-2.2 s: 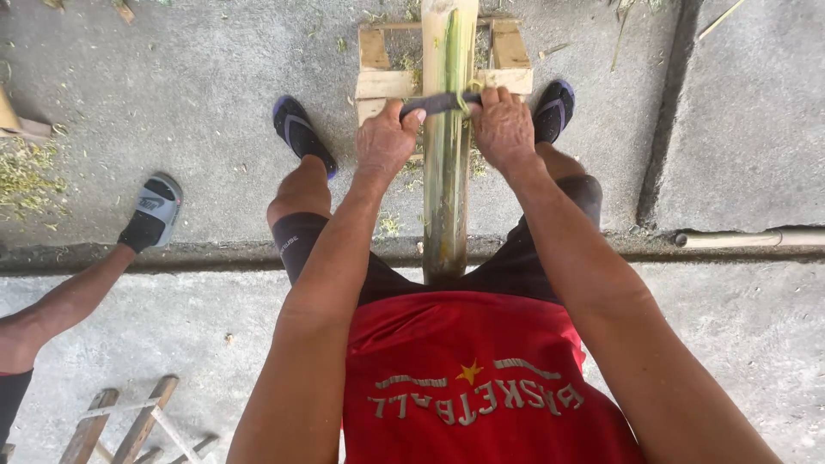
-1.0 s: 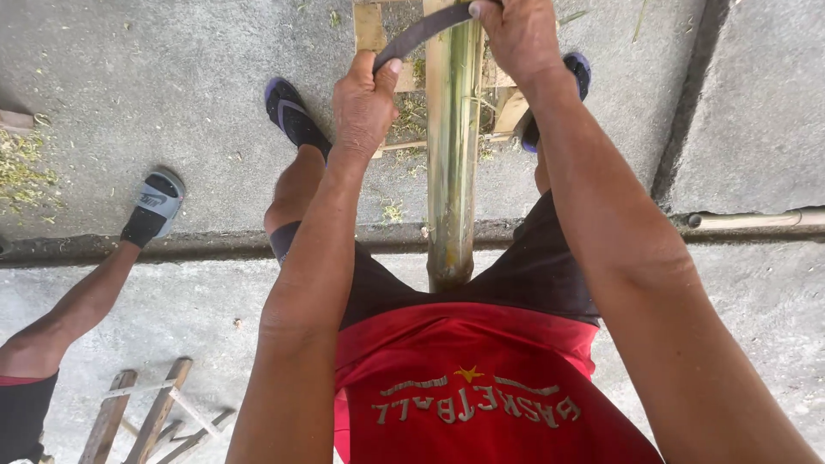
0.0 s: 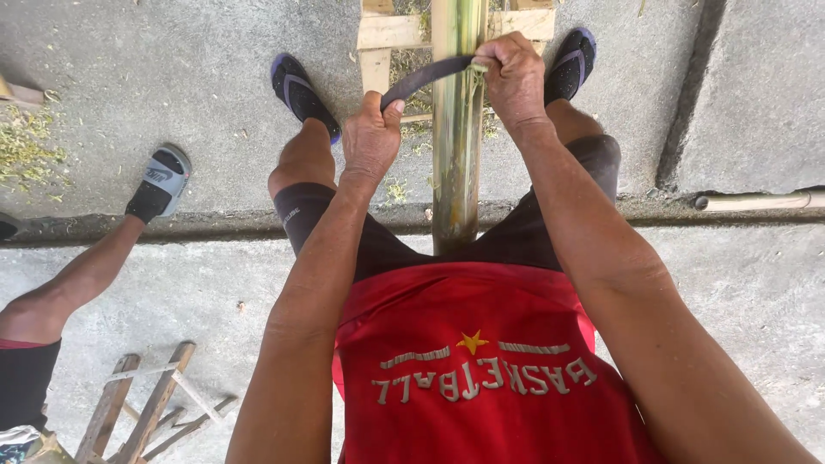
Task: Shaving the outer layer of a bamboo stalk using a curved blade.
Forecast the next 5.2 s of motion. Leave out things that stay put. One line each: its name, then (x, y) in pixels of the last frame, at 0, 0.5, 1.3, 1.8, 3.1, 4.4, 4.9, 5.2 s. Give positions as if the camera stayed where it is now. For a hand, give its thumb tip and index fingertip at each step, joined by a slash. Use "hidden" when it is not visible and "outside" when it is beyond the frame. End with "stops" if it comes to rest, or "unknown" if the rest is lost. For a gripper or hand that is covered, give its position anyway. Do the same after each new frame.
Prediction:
curved dark metal blade: (427, 75) (421, 149) (434, 42) outside outside outside (441, 78) (439, 118)
left hand: (398, 100)/(383, 106) (397, 170)/(383, 170) (402, 67)/(393, 80) (402, 11)/(394, 21) (404, 16)/(397, 22) (412, 2)/(402, 10) (416, 103)/(401, 110) (418, 139)/(404, 143)
right hand: (478, 51)/(480, 59) (469, 139)/(473, 139) (486, 19)/(483, 26) outside outside unknown

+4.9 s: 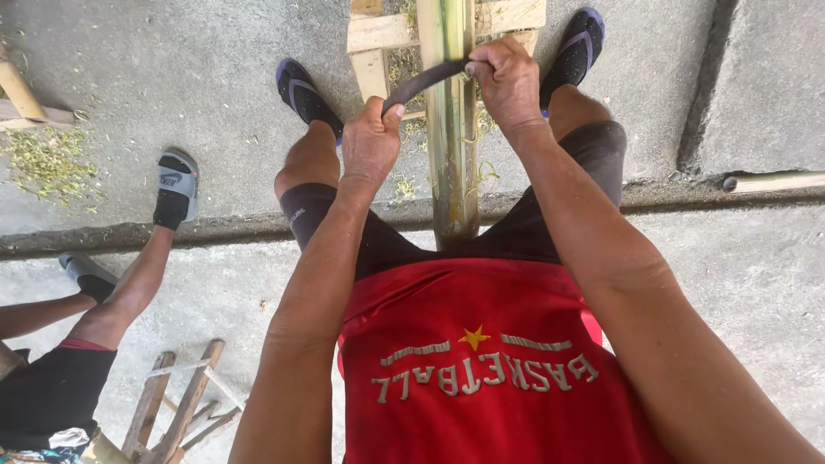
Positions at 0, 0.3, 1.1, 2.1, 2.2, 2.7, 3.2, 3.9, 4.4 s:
curved dark metal blade: (424, 80) (424, 120) (433, 162) (398, 21) (399, 43) (407, 127) (409, 83) outside (414, 95)
left hand: (400, 107)/(386, 115) (404, 143)/(391, 147) (412, 182)/(397, 183) (370, 50)/(359, 57) (371, 71)/(360, 76) (379, 146)/(369, 154) (380, 101)/(372, 105) (376, 13)/(368, 21) (388, 118)/(376, 120)
right hand: (470, 57)/(473, 61) (474, 105)/(476, 101) (479, 151)/(481, 153) (453, 2)/(455, 10) (450, 29)/(452, 30) (455, 117)/(458, 120) (459, 64)/(461, 73) outside (460, 90)/(464, 90)

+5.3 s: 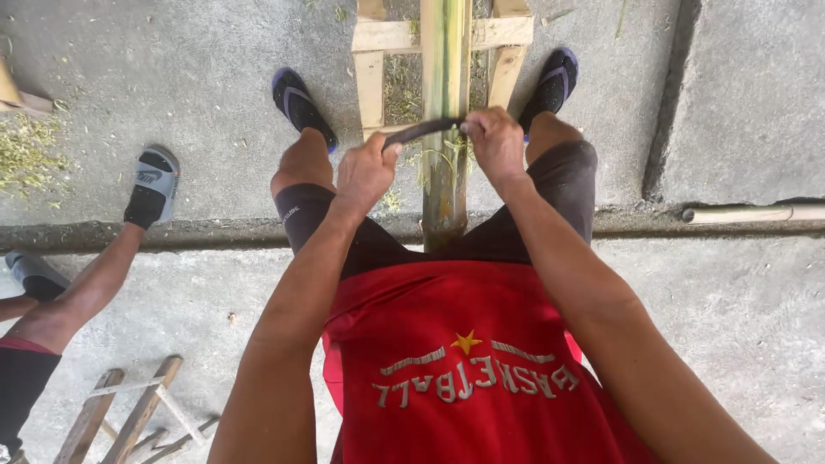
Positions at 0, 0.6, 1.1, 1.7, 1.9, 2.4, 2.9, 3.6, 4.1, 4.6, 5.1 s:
curved dark metal blade: (423, 129) (408, 64) (410, 166) (425, 70) (423, 124) (422, 67) (422, 73) (417, 74) (425, 128) (433, 168) (363, 197)
left hand: (397, 148)/(386, 152) (385, 90)/(374, 96) (389, 181)/(375, 184) (399, 90)/(384, 97) (399, 138)/(384, 146) (397, 90)/(383, 98) (395, 91)/(380, 96) (393, 94)/(381, 101) (400, 146)/(387, 151) (409, 186)/(399, 186) (351, 239)/(350, 238)
right hand: (467, 124)/(471, 127) (455, 55)/(458, 60) (460, 162)/(460, 161) (471, 66)/(473, 68) (469, 116)/(470, 120) (466, 61)/(469, 62) (465, 62)/(467, 65) (462, 63)/(461, 62) (466, 125)/(469, 124) (471, 161)/(467, 145) (488, 127)/(493, 127)

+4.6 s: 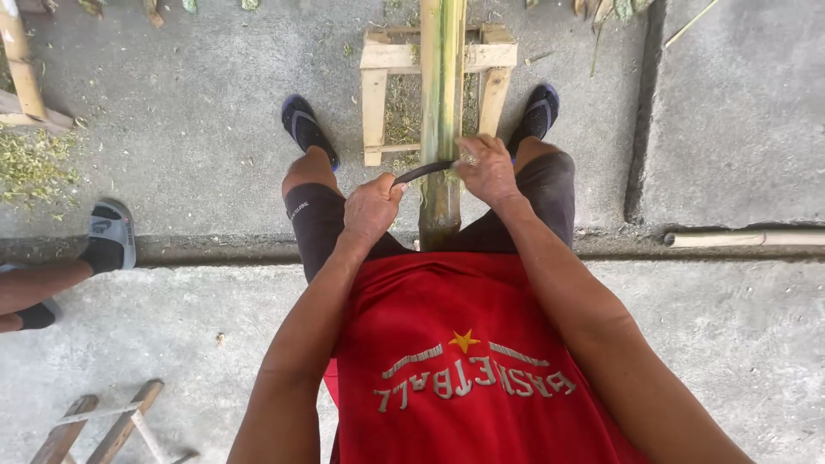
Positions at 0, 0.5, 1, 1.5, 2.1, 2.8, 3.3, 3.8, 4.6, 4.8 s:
curved dark metal blade: (424, 170) (361, 188) (321, 193) (340, 174) (417, 35) outside outside outside (414, 68) (415, 90)
left hand: (403, 185)/(393, 186) (348, 226)/(347, 227) (316, 233)/(321, 245) (328, 213)/(332, 223) (391, 59)/(391, 69) (392, 14)/(391, 28) (394, 19)/(388, 32) (396, 19)/(387, 36) (396, 87)/(386, 101) (397, 109)/(386, 121)
right hand: (459, 166)/(455, 151) (474, 137)/(478, 138) (499, 92)/(503, 103) (429, 185)/(428, 171) (464, 22)/(459, 23) outside outside outside (458, 55)/(461, 57) (461, 79)/(460, 82)

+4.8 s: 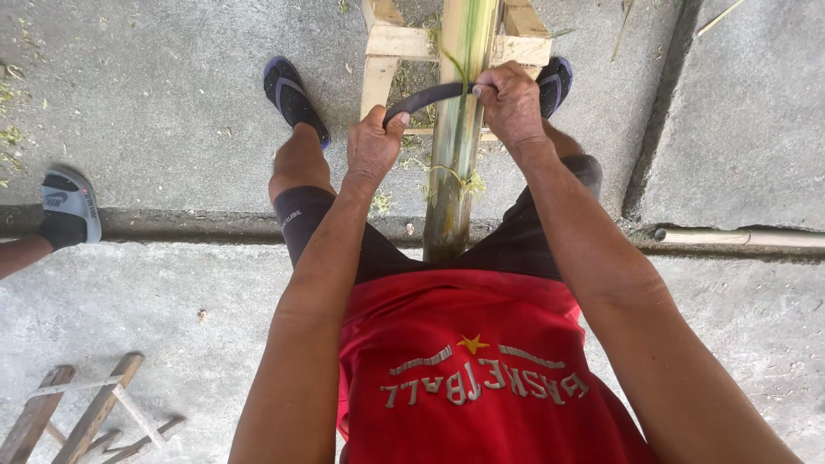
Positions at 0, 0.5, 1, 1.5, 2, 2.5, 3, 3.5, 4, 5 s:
curved dark metal blade: (428, 94) (423, 165) (436, 16) (434, 25) (432, 134) (427, 77) (429, 20) (425, 112) (430, 87) (428, 130)
left hand: (406, 116)/(392, 127) (400, 182)/(386, 188) (409, 37)/(400, 56) (412, 45)/(401, 56) (405, 148)/(390, 160) (403, 99)/(391, 117) (406, 48)/(398, 63) (402, 131)/(388, 143) (405, 108)/(394, 124) (404, 145)/(391, 155)
right hand: (480, 85)/(480, 89) (472, 162)/(473, 164) (500, 0)/(493, 9) (493, 9)/(492, 20) (480, 126)/(481, 132) (483, 59)/(480, 66) outside/(483, 1) (473, 103)/(477, 105) (484, 70)/(484, 80) (477, 121)/(479, 127)

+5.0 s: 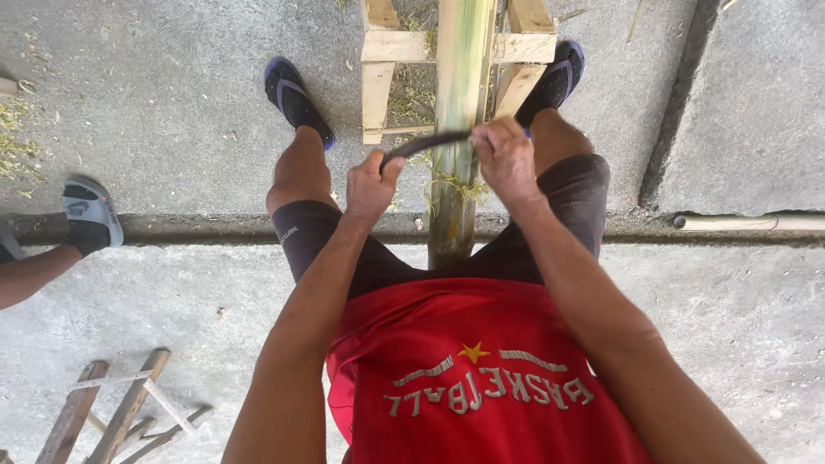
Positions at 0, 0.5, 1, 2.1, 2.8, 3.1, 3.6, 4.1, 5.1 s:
curved dark metal blade: (425, 142) (438, 72) (439, 39) (424, 47) (424, 41) (435, 26) (430, 98) (441, 62) (438, 136)
left hand: (401, 158)/(388, 168) (408, 99)/(402, 110) (407, 64)/(399, 71) (405, 81)/(402, 90) (405, 79)/(405, 85) (411, 65)/(406, 71) (405, 123)/(396, 132) (415, 89)/(403, 99) (413, 152)/(400, 159)
right hand: (476, 132)/(479, 138) (495, 52)/(489, 60) (501, 17)/(498, 30) (476, 20)/(475, 22) (474, 6)/(475, 16) (487, 1)/(488, 13) (486, 80)/(482, 85) (501, 42)/(494, 45) (495, 126)/(494, 128)

